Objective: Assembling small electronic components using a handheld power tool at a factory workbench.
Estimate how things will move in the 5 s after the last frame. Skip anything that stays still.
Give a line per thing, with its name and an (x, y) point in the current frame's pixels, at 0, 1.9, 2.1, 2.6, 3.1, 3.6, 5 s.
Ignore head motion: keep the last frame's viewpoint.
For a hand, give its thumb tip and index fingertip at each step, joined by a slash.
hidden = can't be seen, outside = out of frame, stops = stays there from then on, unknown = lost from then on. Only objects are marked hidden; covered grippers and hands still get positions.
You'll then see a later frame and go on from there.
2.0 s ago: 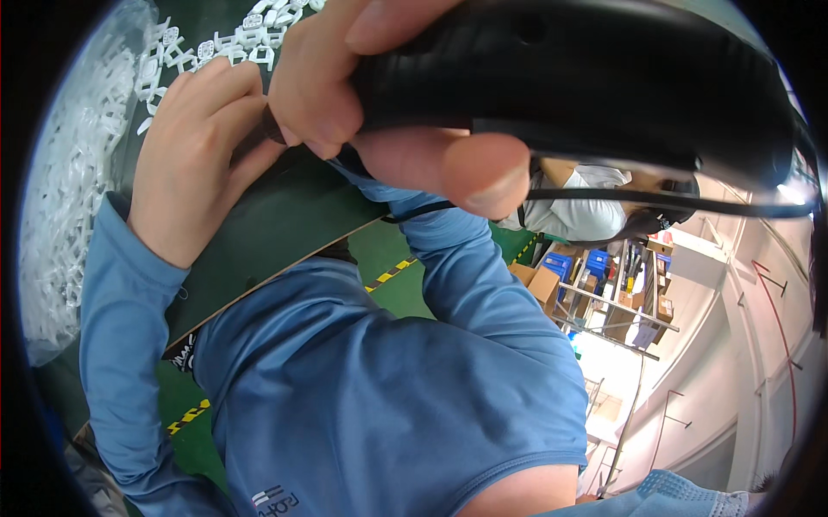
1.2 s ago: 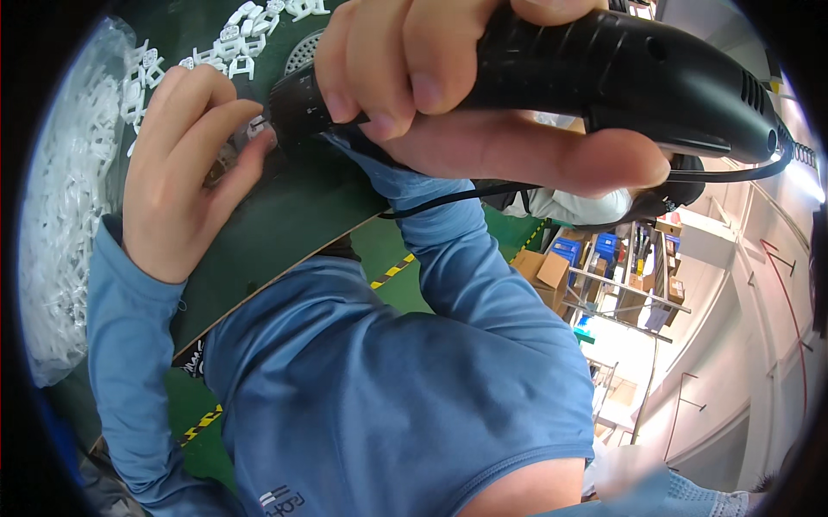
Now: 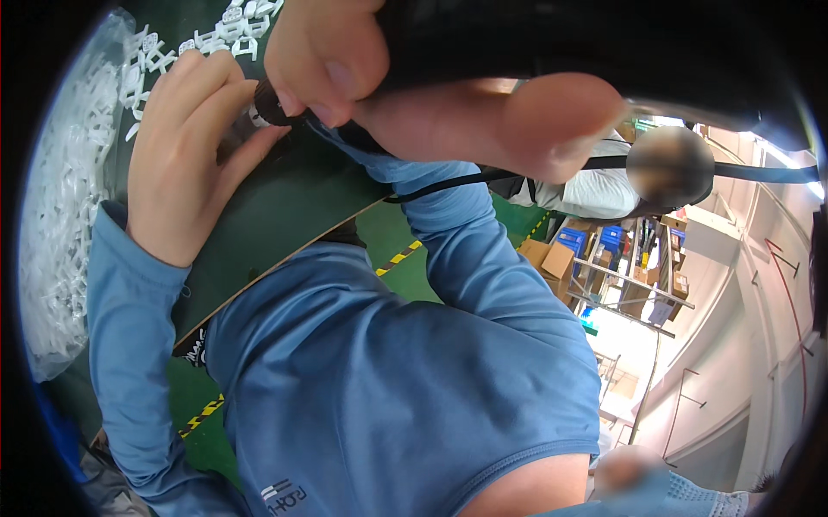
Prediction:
black electric screwdriver: (543, 39) (777, 207) (670, 31) outside outside stops
white plastic housing: (256, 116) hidden outside hidden hidden hidden hidden
left hand: (260, 134)/(252, 91) (256, 197)/(222, 159) (283, 10)/outside unknown

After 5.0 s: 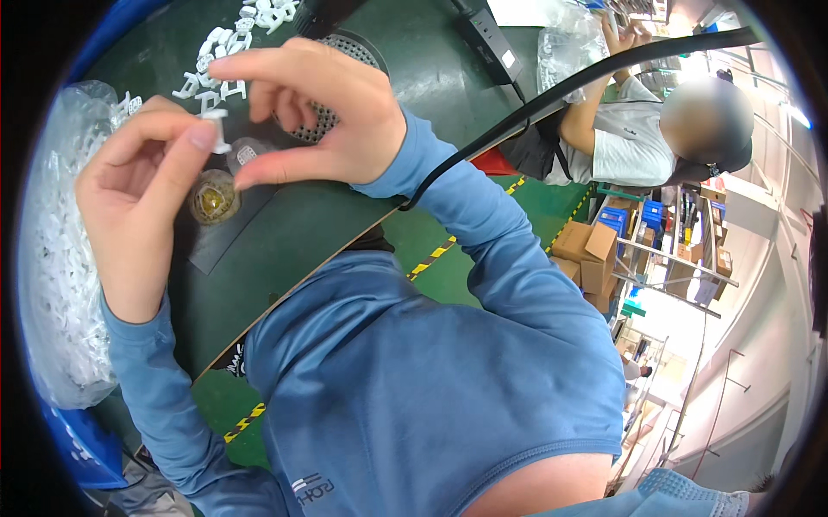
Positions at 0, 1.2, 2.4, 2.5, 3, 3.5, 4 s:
black electric screwdriver: (326, 13) (326, 13) (309, 23) (327, 29) (314, 37) (416, 32) (407, 37)
white plastic housing: (215, 131) (249, 160) (236, 151) (241, 148) (239, 142) (244, 140) (243, 136)
left hand: (196, 132)/(199, 128) (163, 122)/(168, 113) (239, 164)/(223, 138) (240, 162)/(225, 135) (241, 156)/(226, 129) stops
right hand: (239, 162)/(219, 115) (267, 158)/(241, 141) outside outside outside unknown

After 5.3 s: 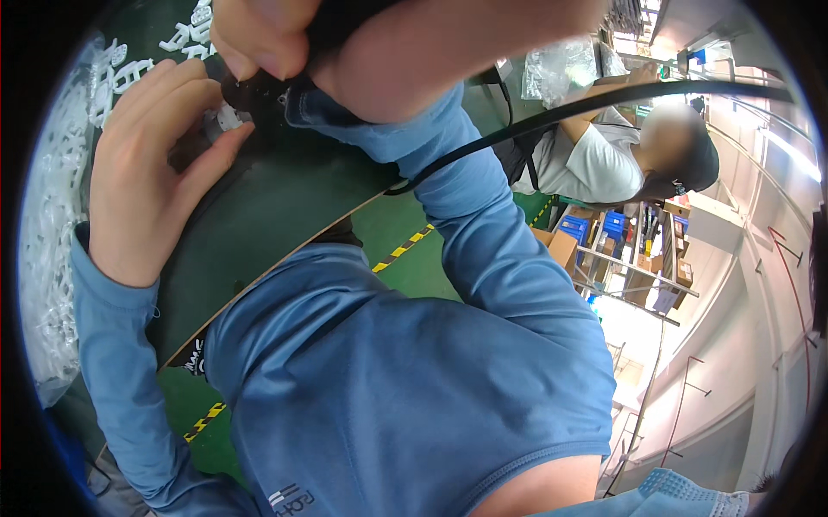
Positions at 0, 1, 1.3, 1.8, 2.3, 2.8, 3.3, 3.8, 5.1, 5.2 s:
black electric screwdriver: (343, 19) outside outside (553, 11) outside outside (592, 22) outside outside outside
white plastic housing: (229, 118) (226, 120) (226, 121) (228, 122) (231, 123) (226, 89) (223, 54) hidden hidden hidden
small white perforated insert: hidden hidden hidden hidden hidden hidden hidden hidden (236, 89) (227, 119)
left hand: (221, 135)/(205, 100) (223, 137)/(209, 104) (223, 136)/(212, 105) (226, 134)/(210, 105) (229, 135)/(211, 109) (233, 134)/(222, 98) (212, 79)/(203, 46) unknown

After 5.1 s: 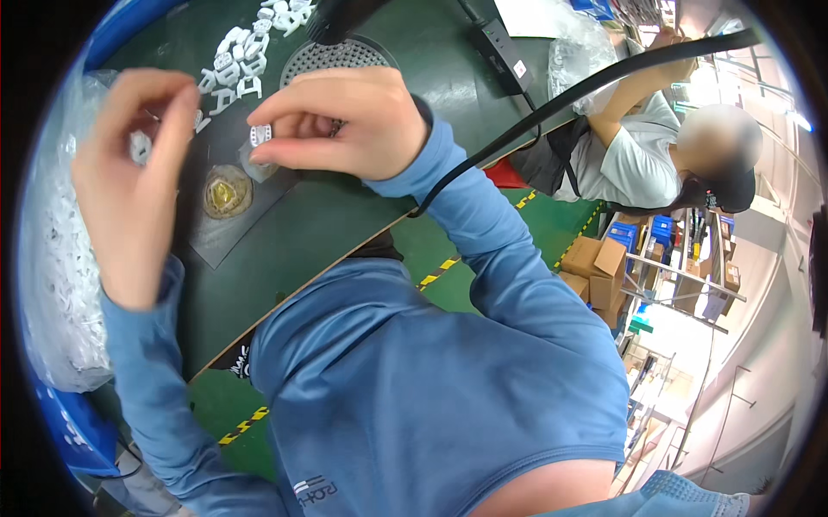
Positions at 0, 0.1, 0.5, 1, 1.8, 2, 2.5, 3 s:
black electric screwdriver: (347, 16) (347, 16) (347, 16) (347, 16) (347, 16) (347, 16) (347, 16) (331, 4)
small white perforated insert: (260, 134) (257, 158) (235, 210) hidden hidden hidden hidden hidden
white plastic housing: hidden hidden (182, 126) (205, 131) (259, 144) (259, 139) (256, 147) (256, 147)
left hand: (186, 99)/(182, 93) (175, 88)/(166, 82) (171, 140)/(163, 137) (194, 220)/(187, 211) (194, 109)/(192, 99) (194, 103)/(192, 93) (193, 108)/(191, 99) (195, 119)/(196, 108)
right hand: (263, 161)/(256, 125) (268, 176)/(254, 151) (255, 227)/(237, 204) (234, 205)/(195, 178) (285, 155)/(262, 134) (282, 152)/(259, 130) (294, 167)/(256, 126) unknown

